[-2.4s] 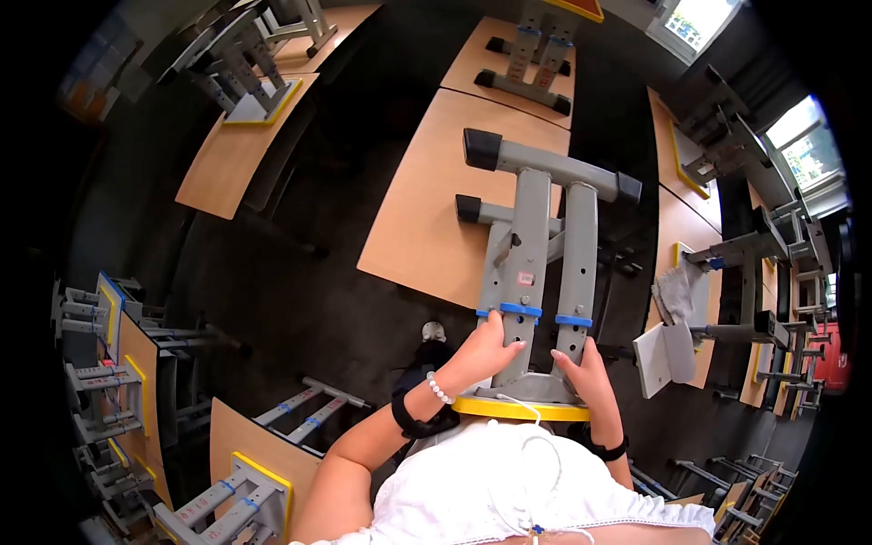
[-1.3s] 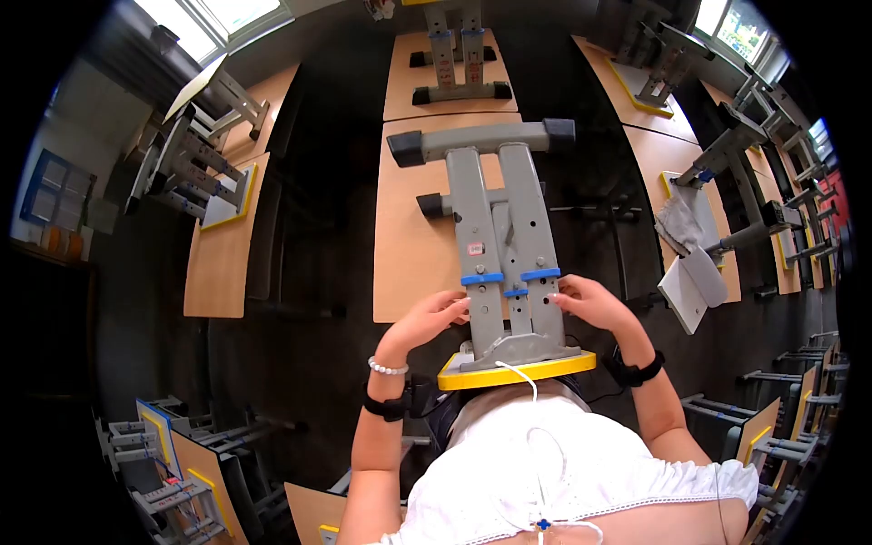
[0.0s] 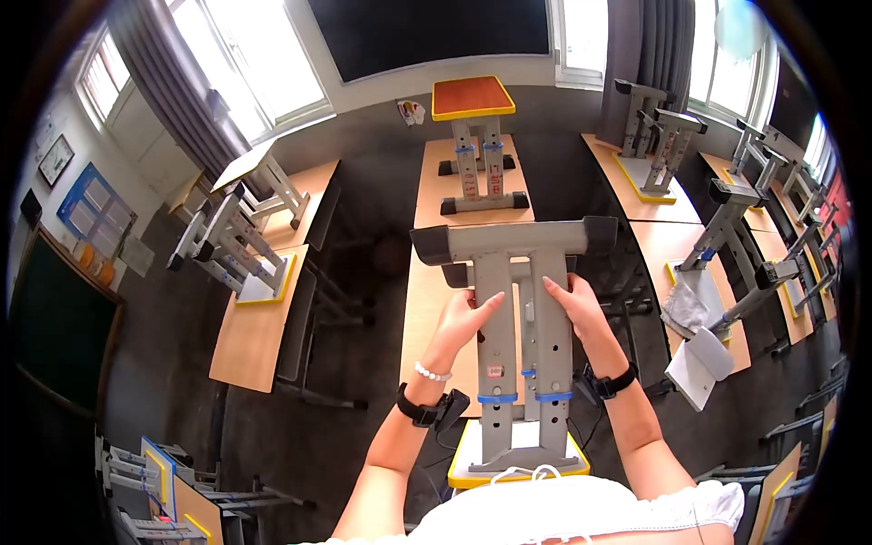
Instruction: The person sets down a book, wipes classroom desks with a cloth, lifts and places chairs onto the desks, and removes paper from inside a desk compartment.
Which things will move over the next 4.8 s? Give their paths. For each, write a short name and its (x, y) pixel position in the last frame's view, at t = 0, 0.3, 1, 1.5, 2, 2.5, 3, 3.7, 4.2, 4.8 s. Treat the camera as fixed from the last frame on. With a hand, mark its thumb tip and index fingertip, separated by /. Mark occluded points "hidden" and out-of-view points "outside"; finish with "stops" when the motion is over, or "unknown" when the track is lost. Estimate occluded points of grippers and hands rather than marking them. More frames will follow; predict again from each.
grey metal stool with yellow-edged seat: (520, 347) (523, 369) (533, 411) (516, 401) (500, 361) (496, 328) (491, 306) (499, 328) (511, 332) (496, 354)
left hand: (503, 294)/(491, 300) (505, 328)/(491, 330) (508, 394)/(494, 384) (490, 389)/(473, 378) (471, 344)/(447, 326) (471, 321)/(448, 304) (470, 292)/(449, 278) (475, 358)/(453, 338) (498, 357)/(471, 341) (465, 323)/(448, 301)
right hand: (545, 279)/(548, 280) (554, 305)/(555, 301) (572, 358)/(571, 348) (553, 350)/(557, 338) (526, 310)/(535, 299) (530, 292)/(538, 279) (524, 269)/(533, 255) (536, 335)/(548, 307) (549, 312)/(551, 284) (525, 309)/(535, 275)

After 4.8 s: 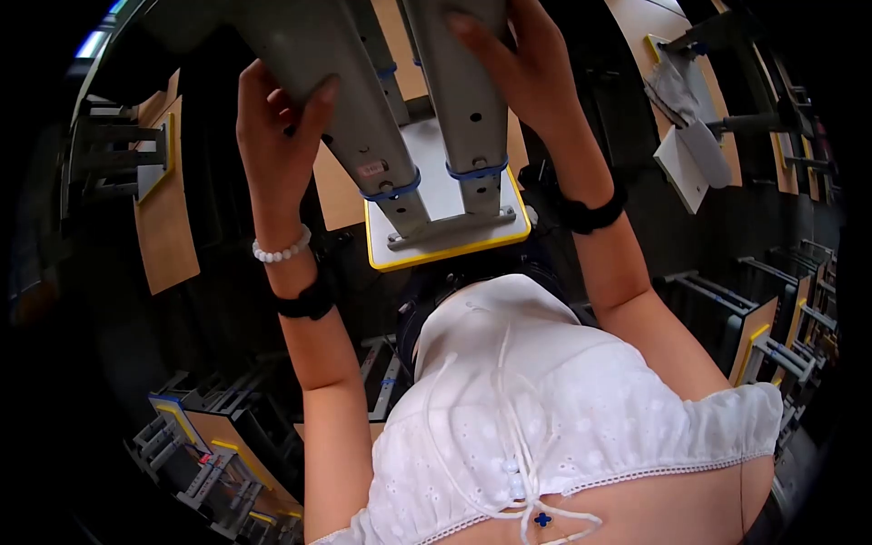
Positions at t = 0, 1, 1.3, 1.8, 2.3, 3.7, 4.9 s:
grey metal stool with yellow-edged seat: (416, 123) (427, 151) (407, 133) (376, 82) (338, 69) stops
left hand: (334, 82)/(295, 59) (393, 198)/(340, 163) (366, 183)/(323, 149) (318, 120)/(296, 102) (320, 232)/(307, 200) (379, 304)/(377, 286) (667, 162)/(660, 160)
right hand: (448, 25)/outside (496, 154)/(513, 99) (462, 148)/(477, 101) (408, 98)/(417, 57) (538, 182)/(543, 151) (603, 274)/(584, 257) (696, 148)/(695, 143)

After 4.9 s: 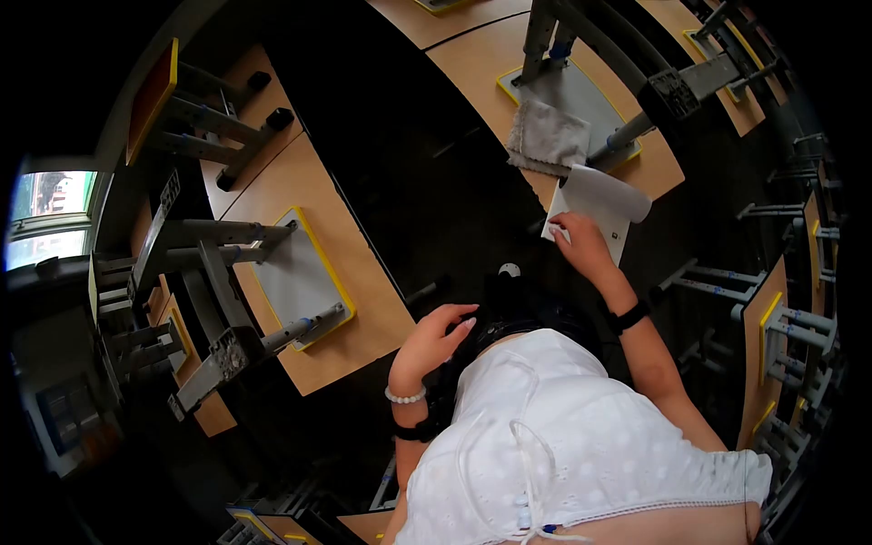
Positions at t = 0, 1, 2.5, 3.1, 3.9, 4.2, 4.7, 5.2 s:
grey-white cleaning cloth: (548, 136) (550, 132) (340, 5) (273, 32) (253, 68) (250, 62) (220, 91) (211, 99)
left hand: (469, 323)/(474, 312) (355, 20)/(363, 23) (279, 11)/(279, 17) (255, 51)/(258, 58) (234, 52)/(236, 60) (240, 59)/(240, 68) (237, 68)/(226, 79) (248, 60)/(241, 67)
right hand: (556, 232)/(555, 224) (520, 154)/(533, 142) (329, 10)/(335, 7) (275, 31)/(281, 28) (269, 69)/(261, 76) (264, 66)/(251, 73) (233, 89)/(222, 97) (224, 99)/(211, 105)

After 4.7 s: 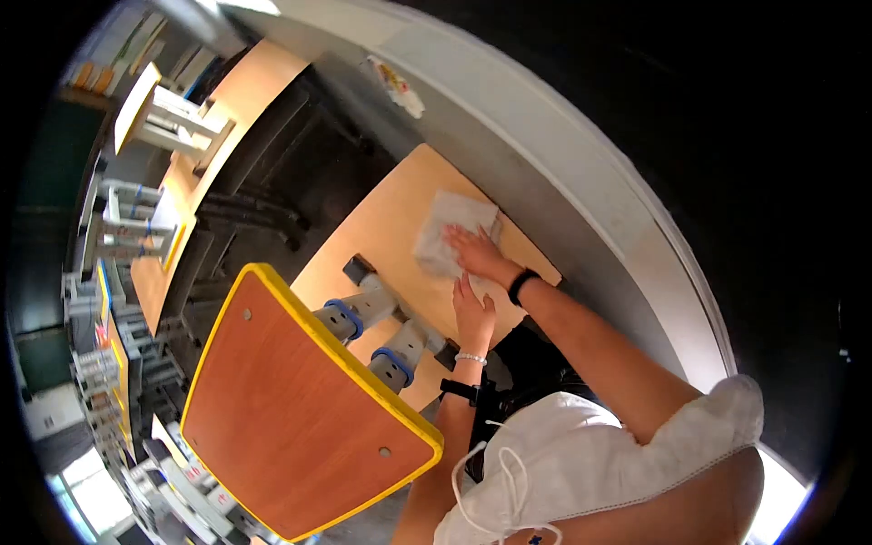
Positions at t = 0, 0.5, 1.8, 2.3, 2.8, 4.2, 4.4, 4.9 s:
stool with red-brown seat and yellow edge: (320, 388) (320, 388) (320, 388) (320, 388) (320, 388) (320, 388) (320, 388) (322, 358)
grey-white cleaning cloth: (455, 234) (445, 207) (437, 403) (412, 430) (387, 457) (318, 373) (329, 401) (329, 415)
left hand: (487, 297)/(467, 273) (490, 338)/(481, 318) (428, 426)/(412, 401) (421, 414)/(416, 403) (365, 486)/(359, 475) (331, 408)/(316, 393) (345, 433)/(320, 418) (343, 422)/(329, 412)
right hand: (460, 262)/(446, 236) (444, 236)/(434, 205) (417, 407)/(401, 395) (412, 398)/(411, 385) (379, 475)/(372, 463) (445, 403)/(439, 385) (418, 384)/(408, 358) (397, 345)/(391, 318)

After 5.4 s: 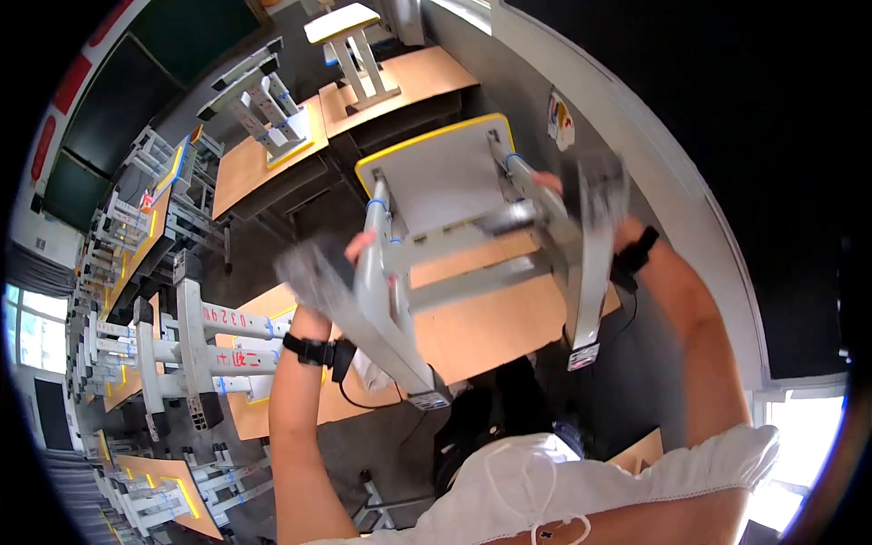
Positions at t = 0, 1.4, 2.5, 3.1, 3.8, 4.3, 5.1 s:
stool with red-brown seat and yellow edge: (463, 245) (503, 254) (493, 259) stops
grey-white cleaning cloth: (371, 368) (371, 368) (380, 347) (428, 353) (316, 442) (286, 506) (210, 515)
left hand: (371, 233)/(392, 248) (422, 299)/(436, 295) (402, 356)/(369, 338) (432, 379)/(433, 355) (306, 464)/(301, 461) (282, 531)/(279, 529) (198, 527)/(198, 527)
right hand: (546, 190)/(532, 194) (594, 224)/(576, 220) (574, 303)/(582, 285) (487, 367)/(481, 361) (398, 394)/(398, 389) (291, 488)/(286, 484) (173, 485)/(176, 483)

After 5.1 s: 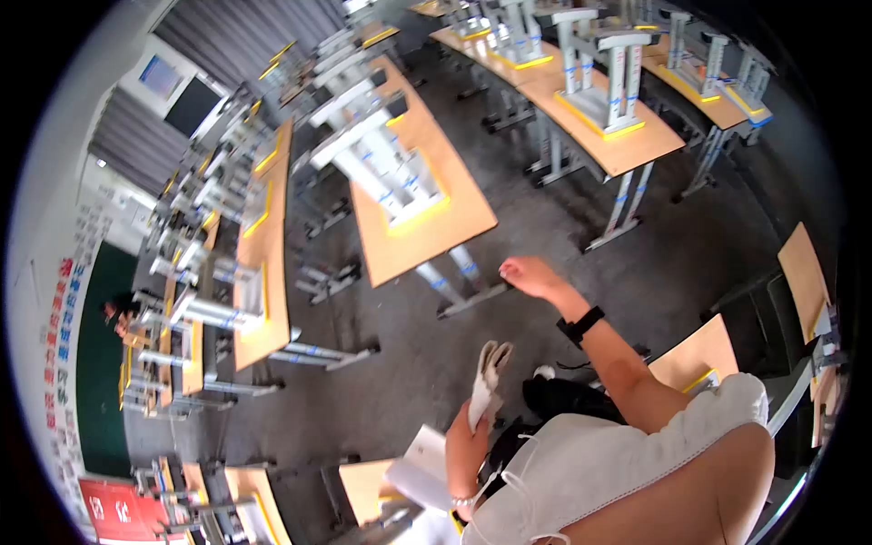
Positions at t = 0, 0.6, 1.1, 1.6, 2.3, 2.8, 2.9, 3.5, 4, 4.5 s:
grey-white cleaning cloth: (486, 381) (472, 186) (628, 171) (723, 214) (773, 185) (810, 249) (807, 257) (815, 275) stops
left hand: (483, 416)/(474, 400) (460, 199)/(458, 188) (615, 162)/(615, 158) (716, 191)/(720, 197) (769, 177)/(772, 182) (795, 230)/(807, 238) (790, 230)/(801, 241) (804, 242)/(814, 253) (812, 264)/(815, 272) (812, 264)/(817, 276)
right hand: (503, 274)/(504, 273) (565, 271)/(568, 273) (640, 267)/(643, 272) (742, 216)/(739, 215) (773, 192)/(771, 195) (790, 249)/(801, 257) (792, 253)/(803, 264) (808, 270)/(815, 283) (811, 260)/(813, 272) (810, 259)/(815, 274)

